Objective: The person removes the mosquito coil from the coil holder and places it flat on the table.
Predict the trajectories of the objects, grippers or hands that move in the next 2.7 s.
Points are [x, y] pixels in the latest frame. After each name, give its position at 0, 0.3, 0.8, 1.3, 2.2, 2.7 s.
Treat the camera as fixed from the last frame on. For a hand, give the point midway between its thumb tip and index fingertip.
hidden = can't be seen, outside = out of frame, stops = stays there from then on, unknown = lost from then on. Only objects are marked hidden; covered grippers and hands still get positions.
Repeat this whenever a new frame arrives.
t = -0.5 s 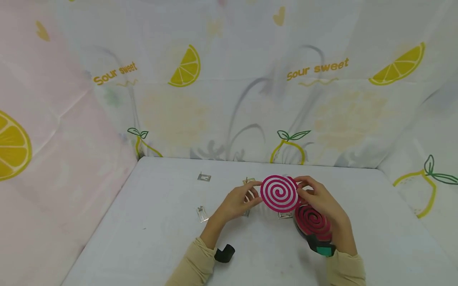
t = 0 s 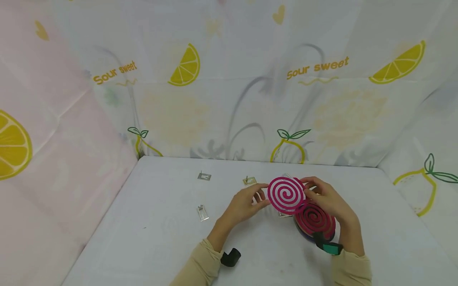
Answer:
magenta spiral mosquito coil: [286, 195] [292, 198] [298, 202] [304, 207] [313, 214] [315, 216]
left hand: [267, 195] [272, 198] [277, 202] [284, 206] [293, 213] [295, 216]
right hand: [298, 187] [303, 190] [309, 193] [316, 198] [323, 207] [325, 209]

